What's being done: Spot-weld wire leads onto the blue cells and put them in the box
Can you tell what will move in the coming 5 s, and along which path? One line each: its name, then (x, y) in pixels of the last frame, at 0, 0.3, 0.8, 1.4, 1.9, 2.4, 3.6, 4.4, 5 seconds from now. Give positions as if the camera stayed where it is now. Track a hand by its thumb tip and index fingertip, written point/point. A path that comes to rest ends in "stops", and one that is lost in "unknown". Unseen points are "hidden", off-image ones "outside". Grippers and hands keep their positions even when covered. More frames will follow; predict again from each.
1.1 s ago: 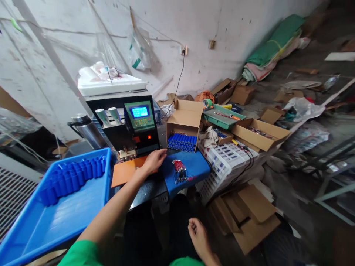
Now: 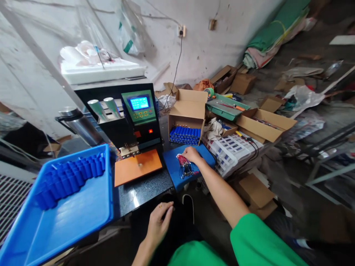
blue cylindrical cell: hidden hidden hidden hidden hidden hidden hidden (78, 193) (123, 170)
red and black wire lead: hidden hidden hidden (189, 151) (171, 163) (165, 171) (154, 180) (161, 190) (163, 179)

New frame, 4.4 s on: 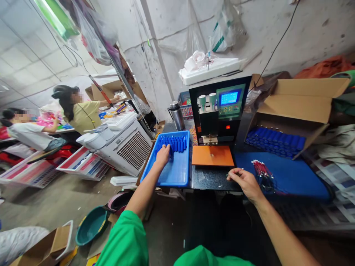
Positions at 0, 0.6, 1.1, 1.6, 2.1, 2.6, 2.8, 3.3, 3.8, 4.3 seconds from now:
blue cylindrical cell: (170, 151) (200, 146) (209, 146) (210, 146) (209, 146) (209, 147) (209, 147) (209, 147) (209, 147) (212, 148)
red and black wire lead: (230, 176) (235, 168) (234, 153) (216, 143) (213, 144) (214, 143) (214, 143) (214, 144) (216, 148) (222, 150)
left hand: (169, 155)/(170, 147) (204, 148)/(202, 144) (215, 148)/(213, 148) (214, 149)/(214, 145) (213, 149)/(213, 144) (213, 149)/(213, 145) (213, 149)/(213, 144) (214, 148)/(214, 145) (215, 149)/(214, 147) (208, 153)/(209, 149)
right hand: (229, 172)/(230, 175) (234, 163)/(235, 167) (232, 150)/(233, 154) (216, 142)/(216, 144) (212, 142)/(212, 144) (212, 142)/(212, 144) (212, 142)/(212, 144) (213, 142)/(213, 144) (216, 147)/(216, 151) (221, 146)/(222, 150)

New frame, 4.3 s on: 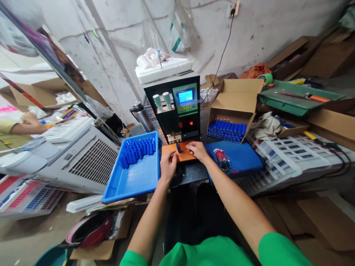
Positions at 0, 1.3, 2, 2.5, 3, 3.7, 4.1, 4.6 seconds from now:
red and black wire lead: (187, 149) (185, 150) (186, 146) (181, 145) (181, 145) (180, 145) (181, 145) (184, 152)
left hand: (176, 154)/(176, 151) (183, 157)/(183, 148) (181, 148)/(181, 148) (180, 150)/(181, 149) (179, 150)/(180, 150) (180, 150)/(180, 149) (180, 150)/(181, 149) (185, 152)/(185, 148)

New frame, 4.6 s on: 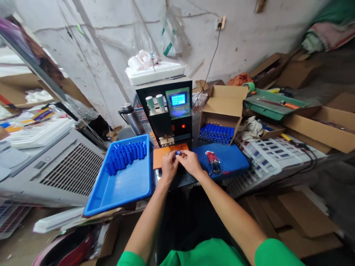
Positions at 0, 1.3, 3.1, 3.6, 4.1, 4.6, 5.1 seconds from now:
blue cylindrical cell: (178, 154) (203, 124) hidden hidden hidden hidden hidden
red and black wire lead: hidden hidden hidden hidden hidden (226, 148) (212, 148)
left hand: (178, 156)/(178, 152) (198, 131)/(203, 121) (191, 172)/(193, 168) (191, 172)/(194, 169) (191, 172)/(194, 169) (191, 171)/(193, 169) (196, 167)/(195, 163)
right hand: (177, 156)/(177, 156) (231, 149)/(228, 148) (214, 150)/(213, 151) (214, 151)/(213, 152) (214, 151)/(213, 153) (224, 141)/(224, 142) (214, 141)/(215, 140)

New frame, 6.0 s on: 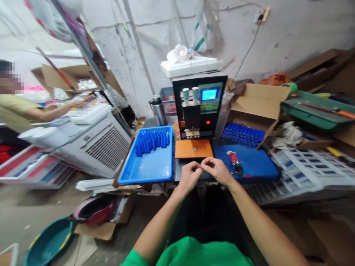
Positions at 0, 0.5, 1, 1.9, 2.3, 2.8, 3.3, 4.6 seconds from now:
red and black wire lead: (200, 165) (204, 167) (208, 171) (214, 158) (205, 142) (196, 139) (195, 139) (197, 143)
left hand: (201, 168)/(200, 172) (156, 155)/(157, 151) (152, 150)/(154, 146) (195, 143)/(193, 141) (196, 143)/(194, 142) (196, 143)/(195, 140) (195, 143)/(194, 140) (196, 143)/(194, 143)
right hand: (200, 165)/(201, 166) (204, 163)/(205, 166) (207, 168)/(208, 172) (214, 156)/(214, 160) (205, 139)/(206, 142) (195, 137)/(195, 140) (193, 137)/(193, 140) (198, 141)/(199, 146)

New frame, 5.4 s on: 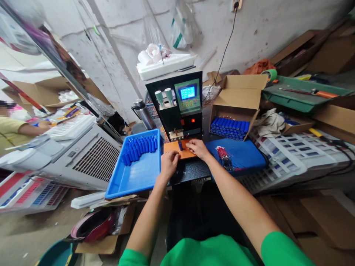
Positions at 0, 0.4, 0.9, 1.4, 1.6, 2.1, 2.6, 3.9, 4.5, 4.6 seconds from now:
left hand: (179, 154)/(180, 155) (181, 153)/(181, 155) (184, 155)/(185, 146) (180, 146)/(180, 144) (180, 145)/(180, 143) (183, 145)/(182, 146) (182, 146)/(183, 144) (181, 146)/(183, 144) (183, 149)/(182, 145) (186, 148)/(185, 144)
right hand: (185, 144)/(189, 149) (182, 151)/(184, 152) (187, 144)/(188, 147) (188, 140)/(190, 144) (188, 140)/(190, 145) (187, 141)/(189, 144) (183, 138)/(185, 143) (180, 140)/(181, 143) (209, 137)/(211, 143) (225, 136)/(225, 141)

